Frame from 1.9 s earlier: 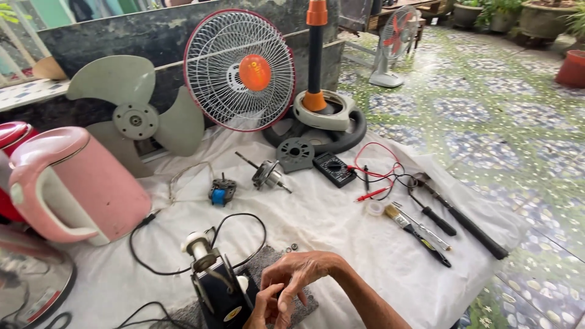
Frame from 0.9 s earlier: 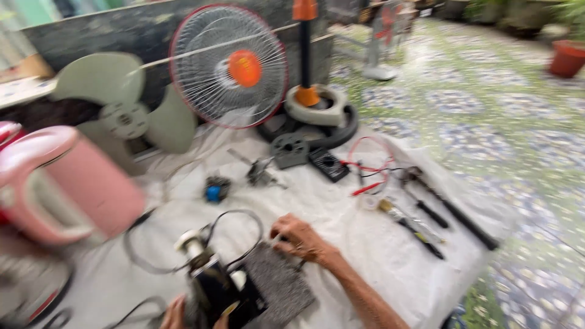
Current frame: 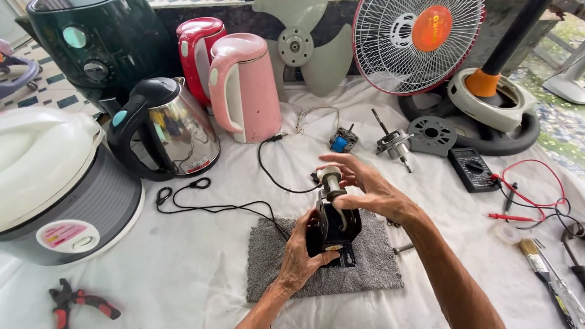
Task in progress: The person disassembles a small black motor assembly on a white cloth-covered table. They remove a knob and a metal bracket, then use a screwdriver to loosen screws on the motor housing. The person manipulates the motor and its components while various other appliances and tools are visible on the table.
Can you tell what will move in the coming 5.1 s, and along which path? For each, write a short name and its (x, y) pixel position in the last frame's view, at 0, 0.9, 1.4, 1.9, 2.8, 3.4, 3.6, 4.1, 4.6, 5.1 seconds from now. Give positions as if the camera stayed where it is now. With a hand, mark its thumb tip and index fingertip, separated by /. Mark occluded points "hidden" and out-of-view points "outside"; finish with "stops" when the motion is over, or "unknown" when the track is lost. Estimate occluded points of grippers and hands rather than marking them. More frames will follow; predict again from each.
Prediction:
metal U-shaped bracket: (333, 186) (434, 190) stops
black-handled paintbrush: (548, 281) (548, 281) (548, 281) (548, 281) (548, 281) (548, 281) (549, 276) (487, 264) (419, 240) (412, 215)
left hand: (339, 251)/(315, 207) (339, 251)/(317, 209) (340, 252)/(318, 208) (339, 253)/(315, 209) (342, 258)/(316, 209) (323, 254)/(301, 217) (326, 260)/(293, 215) (328, 255)/(302, 215) (324, 248)/(301, 219) (329, 246)/(308, 221)
right hand: (336, 198)/(322, 161) (430, 182)/(444, 167) (437, 185)/(447, 174) (404, 213)/(400, 205) (359, 230)/(355, 224) (548, 284)/(558, 278) (554, 300)/(565, 295) (506, 278)/(502, 270) (446, 245)/(440, 238) (445, 219)/(434, 214)

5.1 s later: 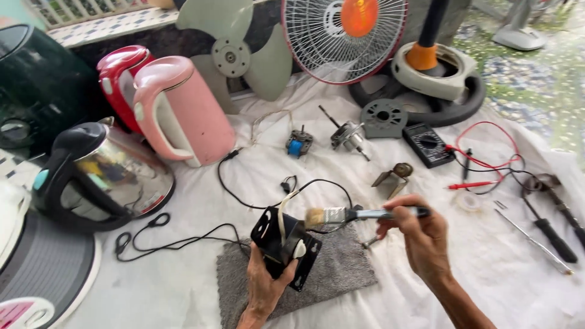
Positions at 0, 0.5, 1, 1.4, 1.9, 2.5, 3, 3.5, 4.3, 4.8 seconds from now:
black motor housing with white dial: (283, 242) (286, 242) (272, 234) (266, 232) (260, 234) (258, 229) (258, 224) stops
black-handled paintbrush: (364, 215) (353, 211) (334, 263) (361, 265) (428, 239) stops
clear-handled screwdriver: (536, 243) (536, 243) (536, 243) (536, 243) (536, 243) (529, 235) (333, 256) (324, 258) stops
left hand: (296, 260)/(271, 237) (297, 260)/(271, 239) (279, 252)/(263, 243) (271, 249)/(257, 236) (267, 248)/(251, 228) (260, 243)/(247, 224) (262, 240)/(254, 226) (259, 240)/(251, 224) (258, 239)/(250, 224) (261, 242)/(251, 229)
right hand: (393, 214)/(384, 209) (366, 212)/(360, 207) (345, 278)/(338, 271) (378, 280)/(371, 272) (467, 276)/(433, 250) (531, 245)/(532, 232) (350, 267)/(338, 248) (337, 265)/(326, 252) (337, 266)/(326, 253) (330, 264)/(323, 251)

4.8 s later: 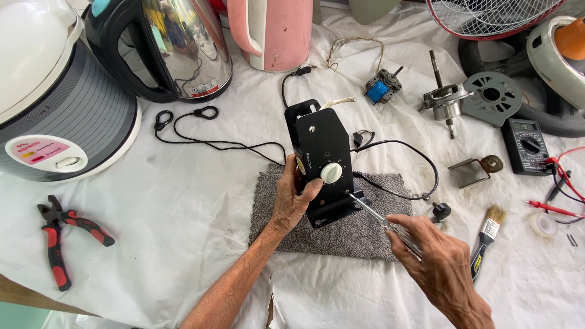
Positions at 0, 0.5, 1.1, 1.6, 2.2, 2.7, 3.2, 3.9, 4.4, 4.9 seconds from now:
black motor housing with white dial: (322, 159) (334, 171) (340, 174) (344, 179) (339, 176) (343, 181) (338, 177) stops
clear-handled screwdriver: (387, 224) (377, 230) (386, 235) (388, 239) (391, 235) (385, 231) (391, 229) (389, 240) stops
left hand: (319, 181)/(310, 163) (332, 194)/(318, 175) (335, 196)/(323, 175) (337, 202)/(325, 180) (333, 198)/(318, 179) (339, 202)/(324, 178) (335, 198)/(319, 178) stops
right hand: (390, 233)/(390, 218) (384, 237)/(373, 235) (378, 233)/(365, 236) (380, 242)/(371, 235) (380, 231)/(367, 239) (377, 241)/(379, 225) (382, 238)/(377, 224) (378, 234)/(370, 224) (382, 234)/(370, 220) (381, 236)/(373, 219)

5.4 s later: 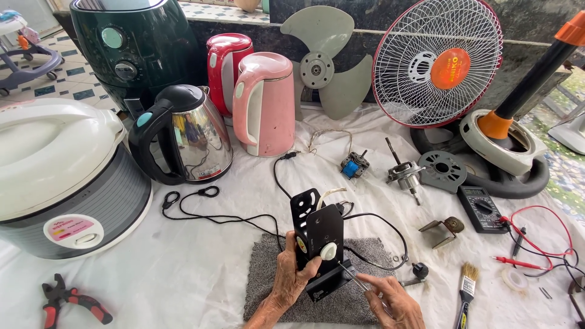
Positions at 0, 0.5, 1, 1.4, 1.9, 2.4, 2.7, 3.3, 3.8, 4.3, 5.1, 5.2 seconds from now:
clear-handled screwdriver: (361, 286) (362, 286) (362, 287) (360, 283) (361, 285) (360, 285) (352, 276) (362, 290) stops

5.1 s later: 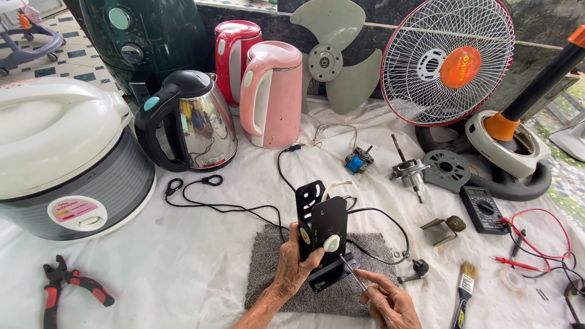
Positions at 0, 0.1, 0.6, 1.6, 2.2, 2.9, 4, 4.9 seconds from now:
clear-handled screwdriver: (363, 285) (362, 286) (364, 281) (362, 278) (360, 283) (350, 268) (354, 270) (358, 277)

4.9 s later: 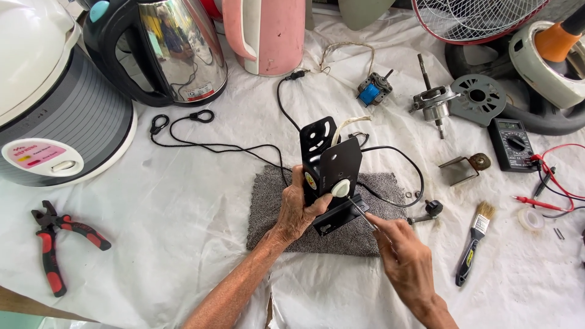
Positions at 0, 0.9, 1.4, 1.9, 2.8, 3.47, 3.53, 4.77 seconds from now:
black motor housing with white dial: (332, 173) (331, 172) (333, 173) (332, 173) (293, 151) (270, 143) (267, 144) (256, 140)
clear-handled screwdriver: (367, 219) (369, 230) (368, 223) (360, 213) (372, 280) stops
left hand: (329, 195)/(312, 176) (328, 195)/(311, 177) (329, 195)/(313, 175) (329, 195)/(311, 176) (285, 164)/(288, 147) (257, 161)/(277, 145) (253, 157)/(278, 140) (247, 148)/(257, 137)
right hand: (375, 234)/(369, 215) (379, 238)/(367, 221) (372, 241)/(368, 219) (376, 234)/(369, 217) (386, 260)/(380, 240) (373, 208)/(378, 201) (371, 208)/(377, 206) unknown

